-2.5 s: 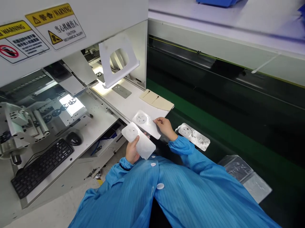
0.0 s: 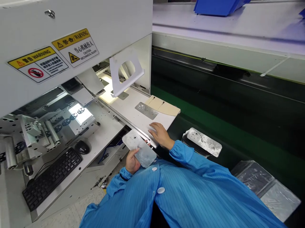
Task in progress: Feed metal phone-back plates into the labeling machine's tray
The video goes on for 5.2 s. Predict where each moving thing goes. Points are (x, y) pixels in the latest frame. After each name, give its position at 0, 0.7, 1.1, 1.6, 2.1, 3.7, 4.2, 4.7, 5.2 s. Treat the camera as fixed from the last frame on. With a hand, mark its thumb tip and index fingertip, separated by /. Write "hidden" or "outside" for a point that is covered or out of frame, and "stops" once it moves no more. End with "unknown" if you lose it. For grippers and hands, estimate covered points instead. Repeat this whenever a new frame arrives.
stack of metal phone-back plates: (139, 148) (160, 143) (176, 149) (186, 151) (177, 150) (187, 153) (159, 152) (147, 158) (143, 159)
metal phone-back plate: hidden hidden hidden hidden hidden hidden hidden (157, 141) (157, 121)
left hand: (139, 147)/(142, 139) (168, 148)/(165, 135) (179, 150)/(167, 135) (193, 154)/(180, 135) (189, 159)/(184, 142) (196, 160)/(192, 152) (166, 155)/(162, 144) (151, 157)/(151, 149) (146, 158)/(146, 149)
right hand: (149, 130)/(148, 125) (167, 159)/(167, 146) (179, 163)/(181, 147) (189, 167)/(191, 151) (189, 161)/(191, 149) (201, 159)/(203, 158) (168, 159)/(167, 143) (162, 154)/(160, 140) (160, 129)/(160, 120)

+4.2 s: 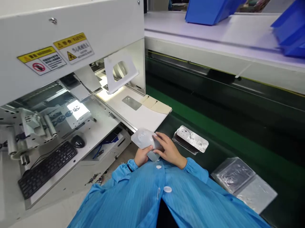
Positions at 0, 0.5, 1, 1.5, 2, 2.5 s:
stack of metal phone-back plates: (147, 143) (136, 149) (132, 150) stops
metal phone-back plate: hidden (146, 134) (149, 117) (150, 115) (147, 115) (148, 114)
left hand: (153, 145)/(151, 137) (139, 147)/(141, 141) (135, 148)/(137, 142) (137, 146)/(138, 141) (137, 147)/(138, 141) (135, 146)/(135, 140)
right hand: (155, 149)/(154, 136) (150, 145)/(150, 133) (151, 125)/(152, 117) (144, 130)/(147, 121) (140, 128)/(146, 119) (140, 126)/(146, 118)

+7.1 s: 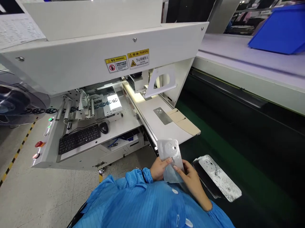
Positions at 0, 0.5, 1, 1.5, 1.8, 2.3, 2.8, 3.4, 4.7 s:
stack of metal phone-back plates: (171, 160) (167, 157) (160, 156) (155, 155) stops
metal phone-back plate: hidden hidden (168, 152) (179, 142) (178, 141) (178, 143) (177, 136) (176, 132) (174, 126)
left hand: (172, 158)/(175, 156) (167, 155)/(168, 154) (165, 153)/(167, 152) (158, 152)/(161, 150) (160, 155)/(163, 155) stops
right hand: (175, 164)/(176, 160) (174, 163)/(177, 156) (170, 167)/(173, 155) (179, 151)/(181, 144) (178, 151)/(181, 145) (179, 152)/(181, 146) (178, 145)/(180, 139) (176, 142)/(179, 135) (163, 139)/(169, 131)

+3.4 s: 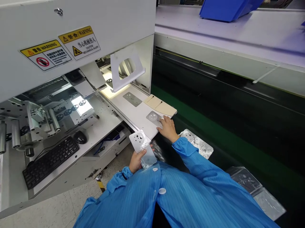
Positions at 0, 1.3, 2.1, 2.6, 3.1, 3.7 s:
stack of metal phone-back plates: (142, 149) (142, 148) (159, 140) (198, 141) stops
metal phone-back plate: (156, 119) (152, 114) (158, 114) stops
left hand: (147, 149)/(150, 145) (146, 148)/(150, 145) (160, 141)/(164, 139) (178, 156)/(175, 144) (179, 158)/(176, 148) (179, 163)/(176, 154)
right hand: (158, 128)/(159, 120) (146, 129)/(150, 120) (160, 158)/(163, 144) (202, 156)/(203, 145) (199, 153)/(201, 145) (201, 153)/(203, 146)

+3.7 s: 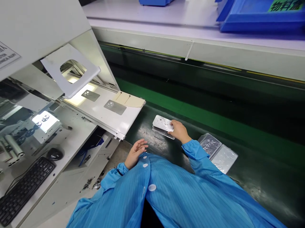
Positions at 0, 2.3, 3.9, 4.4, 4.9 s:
stack of metal phone-back plates: (164, 124) (132, 142) (139, 147) (132, 137) (123, 137)
left hand: (145, 147)/(144, 140) (126, 147)/(129, 130) (137, 148)/(142, 143) (127, 142)/(131, 131) (118, 142)/(123, 133)
right hand: (169, 132)/(170, 126) (136, 152)/(137, 141) unknown

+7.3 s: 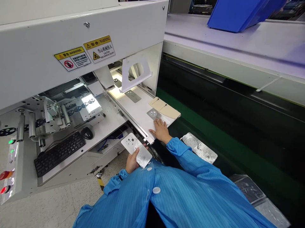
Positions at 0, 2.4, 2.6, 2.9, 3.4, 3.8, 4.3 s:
stack of metal phone-back plates: (136, 150) hidden (184, 161) (178, 154) (165, 148) (160, 150) (160, 149)
metal phone-back plate: (156, 117) hidden (146, 108) stops
right hand: (149, 129)/(154, 121) (186, 177)/(192, 172) (187, 171)/(193, 169) (188, 158)/(189, 160) (177, 147)/(179, 143) (166, 153)/(169, 142) (167, 152)/(170, 142)

